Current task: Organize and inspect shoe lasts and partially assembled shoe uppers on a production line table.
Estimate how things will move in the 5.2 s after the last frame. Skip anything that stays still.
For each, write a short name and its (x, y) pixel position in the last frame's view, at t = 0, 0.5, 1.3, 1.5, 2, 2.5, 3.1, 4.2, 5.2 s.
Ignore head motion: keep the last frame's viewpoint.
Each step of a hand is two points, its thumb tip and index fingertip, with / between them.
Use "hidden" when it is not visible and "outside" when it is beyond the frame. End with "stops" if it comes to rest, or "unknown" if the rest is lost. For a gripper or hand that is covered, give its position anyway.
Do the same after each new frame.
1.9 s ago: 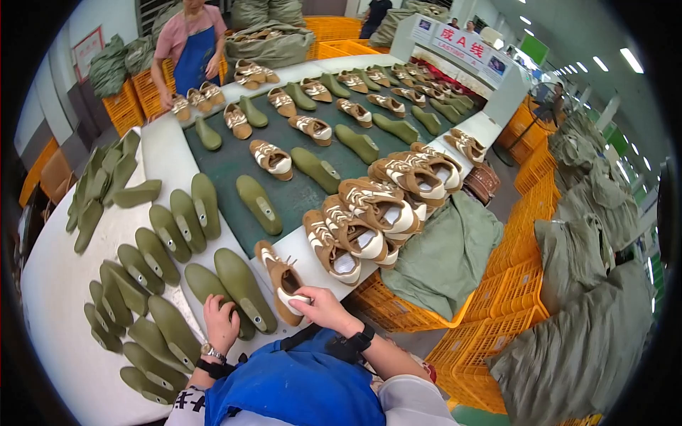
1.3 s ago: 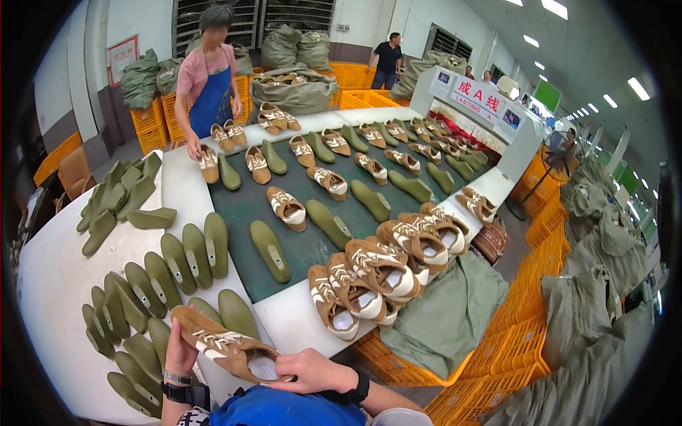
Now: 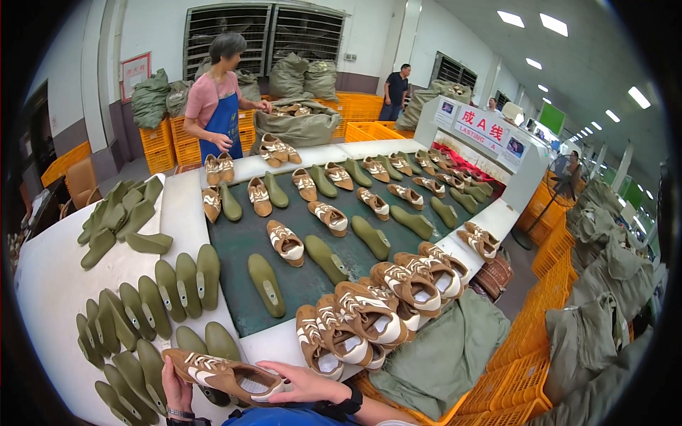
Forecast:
brown and white shoe upper: (224, 376) (221, 378) (242, 283) (238, 269) (233, 248) stops
green shoe last: (222, 343) (222, 343) (222, 343) (222, 343) (222, 343) (223, 357) (226, 354) hidden (236, 350)
green shoe last: (191, 342) (191, 342) (191, 342) (191, 342) (191, 342) (203, 356) (215, 358) (226, 350) (226, 350)
green shoe last: (152, 372) (152, 372) (152, 372) (152, 372) (152, 372) (152, 372) (161, 373) (203, 360) (203, 360)
green shoe last: (132, 377) (132, 377) (132, 377) (132, 377) (132, 377) (132, 377) (132, 377) (138, 390) (181, 377)
left hand: (163, 353)/(175, 351) (180, 356)/(194, 359) (229, 375)/(217, 364) (227, 377)/(217, 370) (218, 374)/(215, 368) (222, 359)/(210, 351) (176, 386)/(156, 374) (121, 395)/(114, 391) (182, 387)/(167, 370)
right hand: (270, 399)/(257, 363) (266, 411)/(259, 382) (251, 290)/(261, 282) (241, 278)/(252, 270) (238, 312)/(235, 303) (226, 362)/(221, 346) (221, 367)/(223, 349) unknown

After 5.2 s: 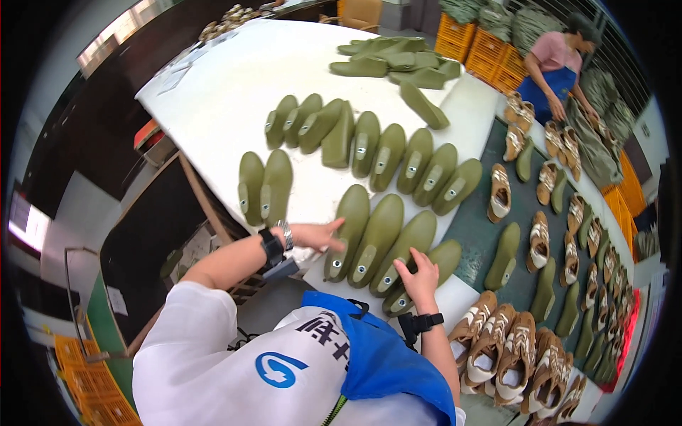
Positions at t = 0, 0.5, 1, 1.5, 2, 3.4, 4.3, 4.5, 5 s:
green shoe last: (276, 189) (276, 189) (279, 188) (324, 213) stops
green shoe last: (252, 187) (252, 187) (252, 179) (301, 192) (302, 198) stops
left hand: (344, 244)/(342, 215) (282, 174)/(271, 159) (279, 187)/(261, 190) (320, 215)/(308, 204) (201, 408)/(163, 393) (376, 262)/(386, 244) (355, 247)/(355, 229) (355, 243)/(355, 232) (352, 242)/(352, 234)

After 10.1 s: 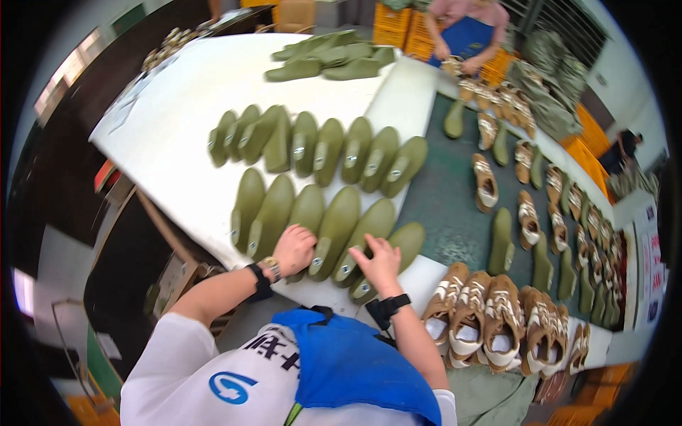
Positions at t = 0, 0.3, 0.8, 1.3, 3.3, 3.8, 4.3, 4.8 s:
green shoe last: (393, 257) (393, 257) (403, 242) (440, 207) (459, 208) stops
left hand: (310, 247)/(313, 244) (310, 246)/(311, 245) (308, 249)/(311, 249) (308, 250)/(310, 250) (234, 119)/(220, 70) (275, 85)/(270, 40) (294, 101)/(299, 59) (320, 242)/(328, 222)
right hand: (352, 252)/(369, 237) (357, 261)/(374, 240) (387, 258)/(394, 245) (432, 222)/(444, 203) unknown

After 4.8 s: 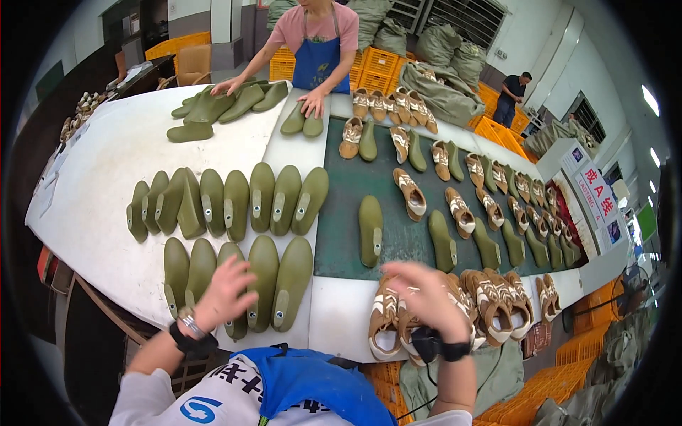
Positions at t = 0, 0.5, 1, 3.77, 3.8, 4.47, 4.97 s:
green shoe last: (292, 282) (292, 282) (292, 282) (310, 283) (311, 282) (317, 284) (314, 289)
brown and white shoe upper: (452, 298) (452, 298) (452, 311) (378, 186) stops
left hand: (251, 295)/(252, 274) (258, 314)/(252, 289) (258, 322)/(249, 295) (253, 297)/(246, 285) (252, 297)/(246, 285) (260, 304)/(251, 283) (266, 306)/(255, 292)
right hand: (399, 289)/(394, 274) (395, 313)/(398, 307) (450, 357)/(465, 343) (295, 316)/(295, 301) (295, 316)/(295, 301) (299, 318)/(298, 303) (305, 321)/(306, 306)

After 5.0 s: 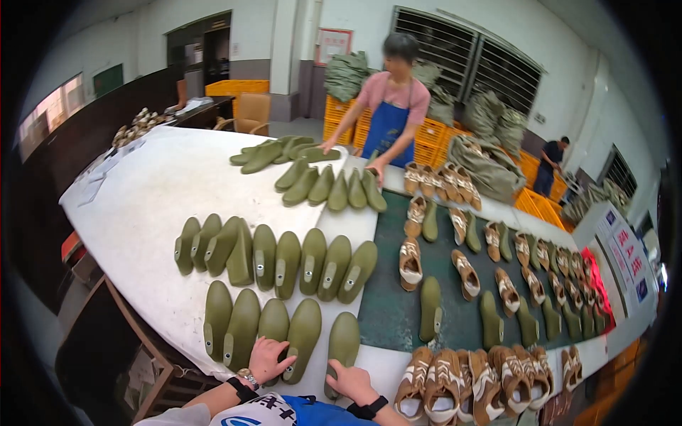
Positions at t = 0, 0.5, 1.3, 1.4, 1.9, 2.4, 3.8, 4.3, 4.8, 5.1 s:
green shoe last: (342, 350) (340, 348) (340, 349) (339, 348) (340, 348) (341, 345) (386, 311) stops
brown and white shoe upper: (442, 384) (442, 384) (442, 384) (442, 384) (442, 384) (442, 384) (441, 377) (437, 365) (430, 365) (406, 362)
right hand: (328, 377)/(331, 363) (327, 374)/(330, 362) (326, 375)/(329, 361) (325, 374)/(329, 361) (326, 374)/(329, 360) (332, 368)/(334, 357) (427, 403)/(435, 399) (437, 397)/(442, 399) (427, 392)/(436, 394) (405, 394)/(418, 392)

